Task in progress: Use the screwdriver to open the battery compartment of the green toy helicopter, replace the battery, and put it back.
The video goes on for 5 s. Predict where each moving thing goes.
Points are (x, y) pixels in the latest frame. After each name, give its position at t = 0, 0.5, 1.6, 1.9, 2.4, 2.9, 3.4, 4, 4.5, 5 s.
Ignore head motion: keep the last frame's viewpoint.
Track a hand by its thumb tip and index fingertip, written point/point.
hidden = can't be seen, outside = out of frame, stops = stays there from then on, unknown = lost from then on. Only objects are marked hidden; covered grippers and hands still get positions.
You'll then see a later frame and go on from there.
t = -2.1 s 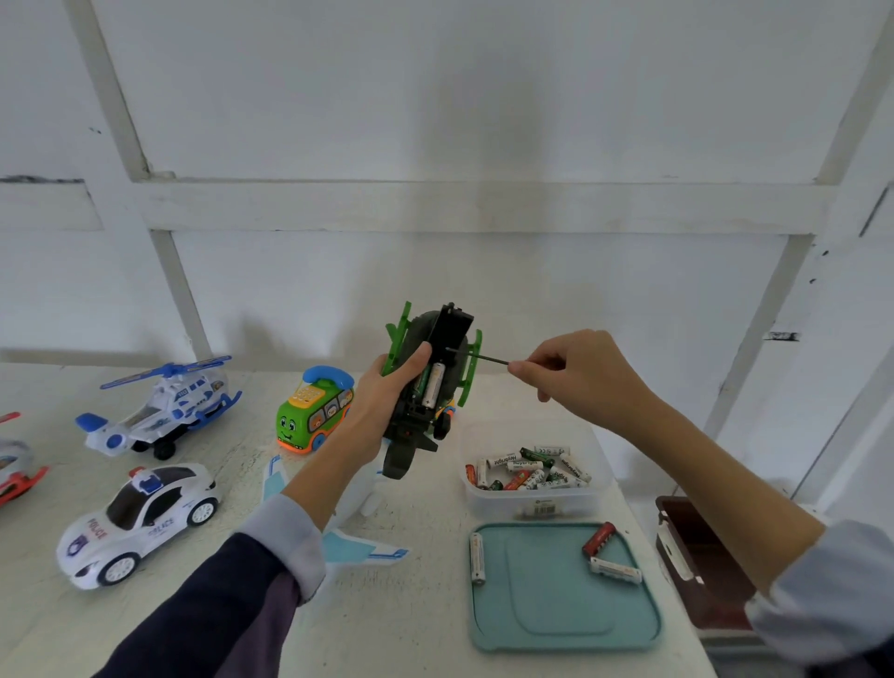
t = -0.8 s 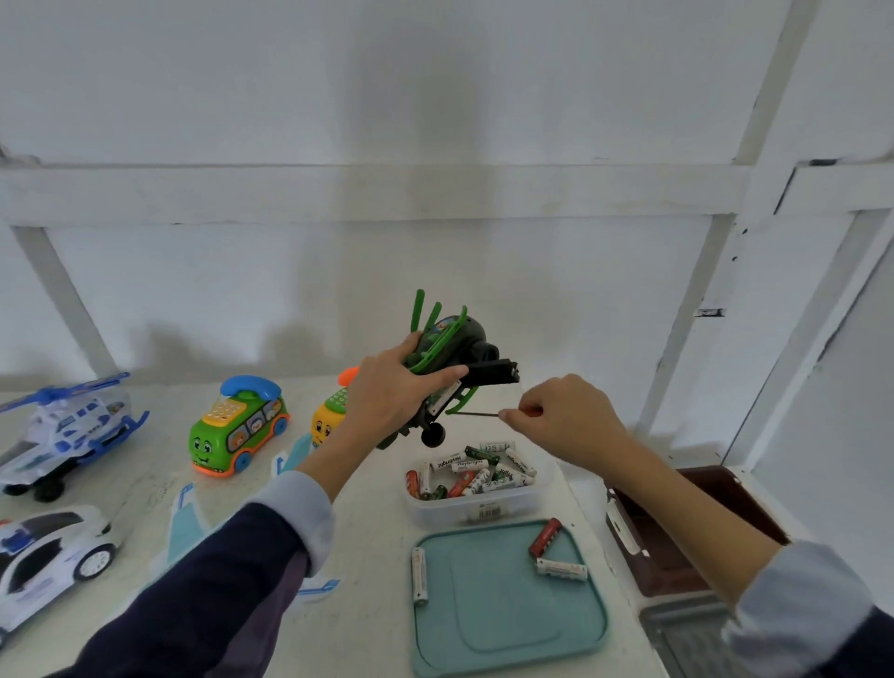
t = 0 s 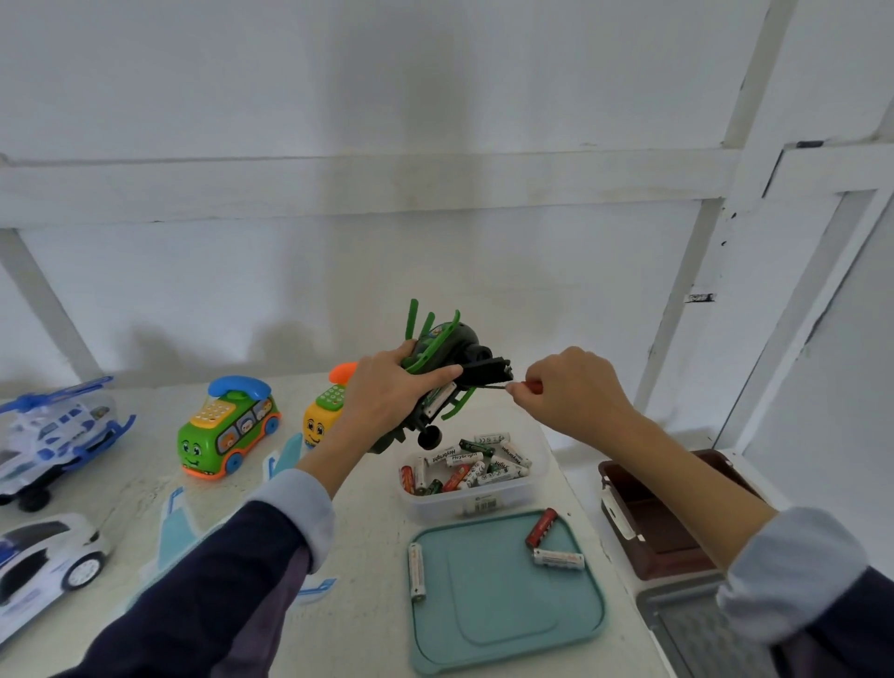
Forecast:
green toy helicopter: (434, 370) (445, 372) (454, 376) (454, 373) (462, 379) (452, 369) (435, 360) (434, 359) (444, 361) (437, 355)
red-handled screwdriver: (514, 387) (523, 384) (518, 379) (519, 388) (519, 397) (518, 396) (506, 356) (505, 357) (528, 400) (524, 357)
left hand: (458, 360)/(426, 337) (470, 361)/(435, 337) (482, 372)/(433, 335) (481, 366)/(437, 341) (487, 384)/(438, 336) (476, 361)/(437, 339) (441, 332)/(430, 358) (444, 336)/(435, 346) (465, 356)/(421, 316) (444, 330)/(435, 348)
right hand: (512, 374)/(552, 396) (514, 367)/(552, 393) (514, 372)/(549, 390) (516, 370)/(550, 392) (520, 383)/(552, 396) (515, 379)/(550, 398) (501, 343)/(535, 374) (501, 342)/(541, 372) (525, 384)/(567, 402) (518, 355)/(553, 383)

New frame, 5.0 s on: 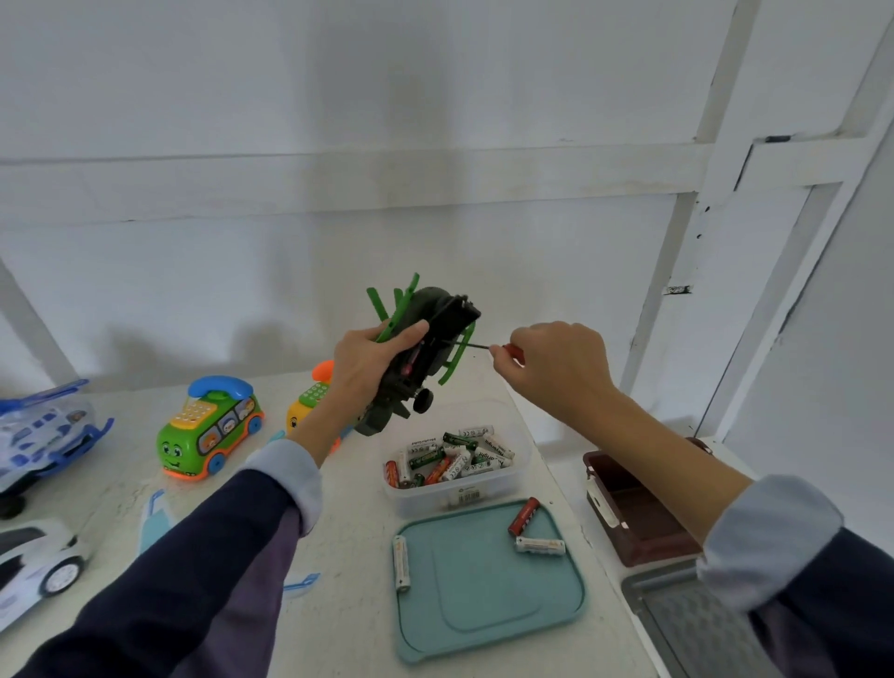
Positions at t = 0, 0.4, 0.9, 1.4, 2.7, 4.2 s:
green toy helicopter: (418, 350) (414, 344) (420, 355) (421, 362) (432, 358) (228, 429)
red-handled screwdriver: (503, 350) (479, 342) (477, 343) (490, 352) (506, 397) (328, 579)
left hand: (424, 324)/(416, 342) (426, 313)/(417, 341) (431, 324)/(421, 353) (438, 340)/(419, 336) (457, 357)/(408, 310) (215, 399)/(226, 423)
right hand: (498, 347)/(531, 373) (484, 347)/(512, 370) (491, 328)/(513, 356) (491, 335)/(525, 357) (500, 382)/(531, 402) (333, 595)/(361, 588)

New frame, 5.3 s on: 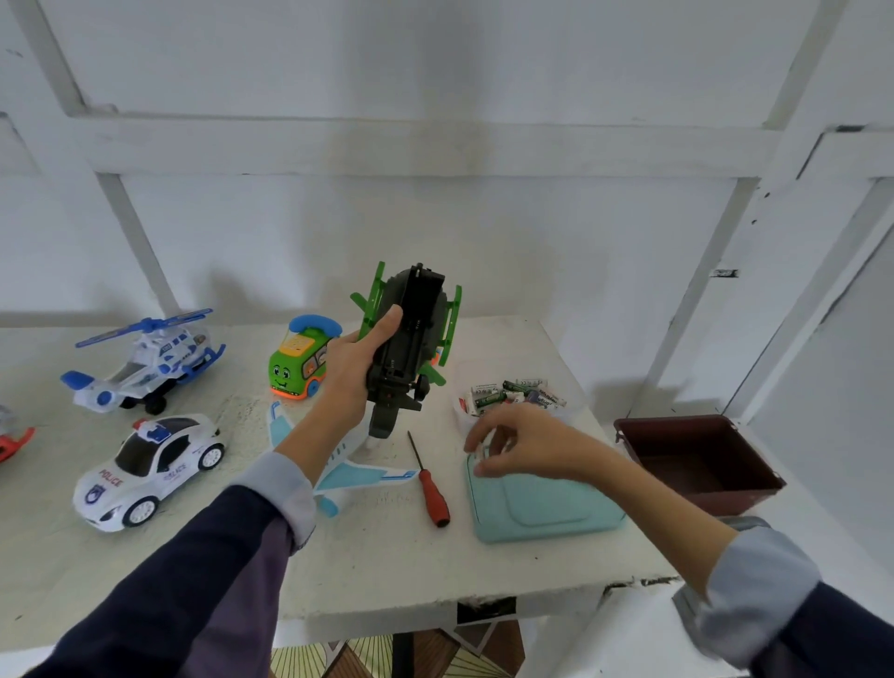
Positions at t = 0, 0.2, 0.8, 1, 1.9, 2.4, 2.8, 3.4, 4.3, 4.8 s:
green toy helicopter: (407, 340) (418, 337) (435, 337) (433, 337) (445, 330) (453, 334) (451, 343) (522, 332) (542, 315) (535, 321)
white AA battery: (479, 454) (463, 359) (445, 349) (443, 348) (447, 327) (455, 334) (450, 345) (521, 332) (543, 314) (539, 322)
white AA battery: (586, 472) (586, 472) (586, 472) (586, 472) (586, 472) (586, 472) (586, 472) (589, 470) (601, 290) (567, 317)
left hand: (407, 313)/(407, 336) (422, 306)/(425, 332) (448, 301)/(445, 329) (441, 303)/(440, 333) (440, 301)/(446, 320) (450, 307)/(452, 326) (450, 311)/(450, 336) (526, 301)/(524, 327) (552, 282)/(540, 313) (541, 290)/(537, 319)
right hand: (471, 468)/(466, 451) (463, 372)/(457, 350) (443, 349)/(439, 339) (442, 346)/(441, 335) (438, 347)/(479, 316) (448, 352)/(460, 330) (518, 340)/(506, 348) (576, 462)/(579, 451) (589, 296)/(602, 286) (556, 325)/(556, 313)

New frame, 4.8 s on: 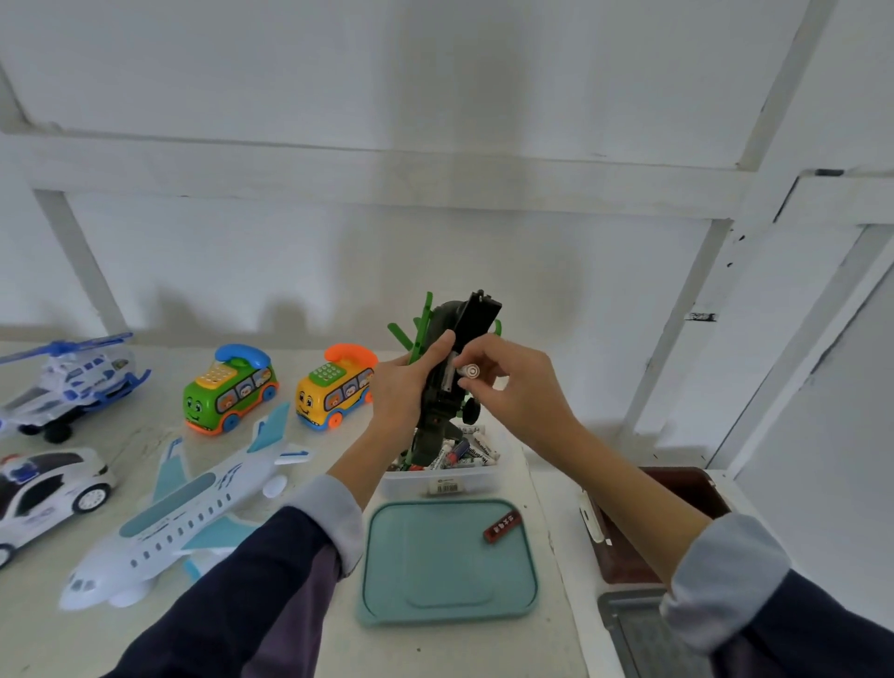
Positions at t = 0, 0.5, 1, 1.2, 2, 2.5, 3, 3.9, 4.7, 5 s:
green toy helicopter: (446, 370) (446, 371) (453, 371) (456, 369) (460, 379) (434, 383) (438, 384) (430, 384) stops
white AA battery: (448, 372) (453, 372) (457, 371) (457, 368) (460, 378) (432, 383) (436, 384) hidden hidden hidden
white AA battery: (469, 370) (455, 381) (465, 365) (465, 366) (469, 374) (440, 382) (444, 385) (434, 374) hidden hidden
red AA battery: (501, 526) (501, 526) (501, 526) (501, 526) (501, 526) (501, 526) (493, 524) (448, 376) (429, 386) (428, 390)
left hand: (454, 336)/(449, 368) (458, 337)/(453, 370) (462, 336)/(459, 364) (460, 336)/(459, 359) (465, 348)/(464, 371) (438, 353)/(437, 374) stops
right hand: (462, 378)/(459, 365) (455, 385)/(451, 379) (461, 386)/(457, 372) (461, 386)/(495, 358) (465, 386)/(500, 356) (482, 435)/(487, 458) (486, 523)/(474, 516) (444, 375)/(452, 352) (433, 359)/(433, 350) (436, 361)/(432, 355)

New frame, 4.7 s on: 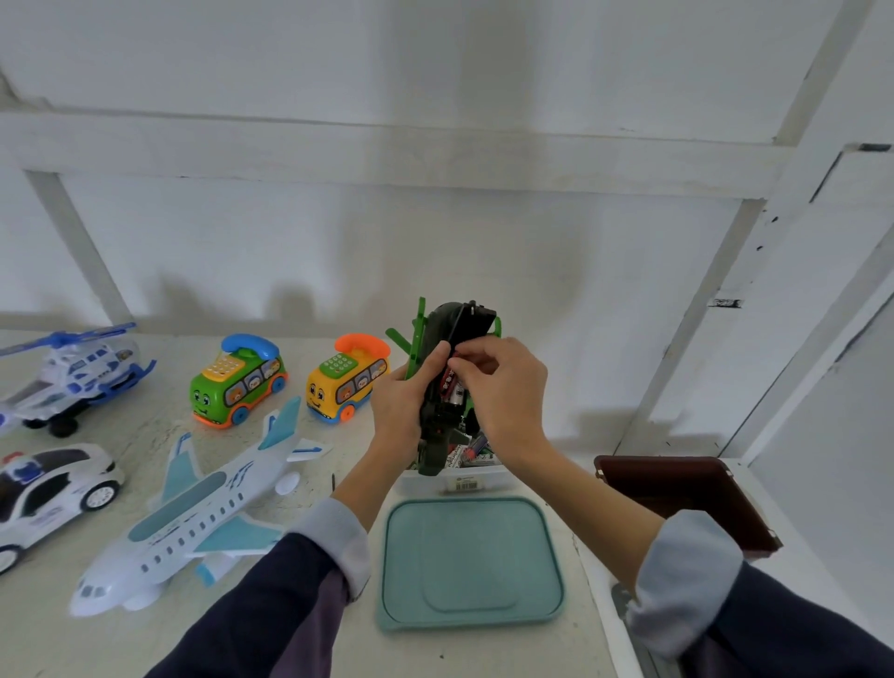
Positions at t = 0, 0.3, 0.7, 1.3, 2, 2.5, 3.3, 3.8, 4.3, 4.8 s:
green toy helicopter: (444, 377) (445, 378) (447, 380) (449, 379) (442, 377) (458, 366) (453, 357) (456, 361) (460, 365) (467, 367)
white AA battery: hidden hidden hidden hidden (449, 373) (470, 362) (461, 359) (466, 365) hidden hidden
red AA battery: (448, 382) (448, 386) (449, 387) (450, 389) (436, 378) (458, 359) (448, 358) (453, 362) hidden hidden
left hand: (449, 348)/(452, 368) (453, 347)/(455, 369) (450, 348)/(453, 367) (456, 350)/(454, 374) (435, 348)/(444, 362) (457, 339)/(463, 357) (451, 325)/(456, 348) (451, 329)/(464, 349) (452, 336)/(474, 355) (465, 338)/(478, 354)
right hand: (453, 353)/(454, 344) (456, 355)/(453, 349) (454, 363)/(451, 352) (456, 370)/(453, 357) (434, 382)/(488, 335) (435, 371)/(455, 349) (501, 281)/(485, 267) (471, 341)/(467, 318) (463, 387)/(464, 369) (470, 394)/(471, 375)

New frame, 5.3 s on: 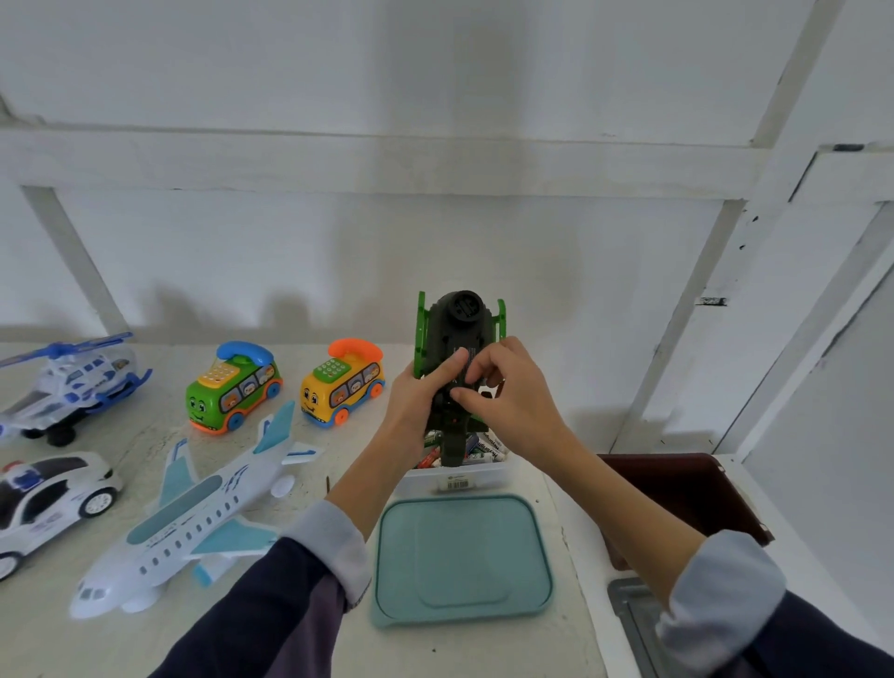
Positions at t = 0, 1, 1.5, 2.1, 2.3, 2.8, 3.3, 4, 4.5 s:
green toy helicopter: (457, 368) (274, 359) (269, 361) (308, 344) (316, 345) (333, 346) (347, 346) (337, 345) (333, 343)
red-handled screwdriver: hidden (306, 553) (336, 498) (381, 400) (397, 398) (409, 403) (418, 405) (393, 393) (374, 395)
left hand: (466, 355)/(467, 357) (278, 355)/(279, 349) (274, 358)/(272, 350) (322, 338)/(310, 328) (329, 338)/(318, 327) (346, 342)/(333, 330) (363, 345)/(345, 327) (352, 346)/(316, 330) (352, 346)/(313, 332)
right hand: (453, 391)/(470, 379) (299, 569)/(331, 556) (343, 509)/(364, 520) (404, 405)/(400, 390) (418, 403)/(415, 387) (427, 408)/(424, 395) (436, 409)/(433, 396) (421, 380)/(435, 363) (387, 379)/(404, 364)

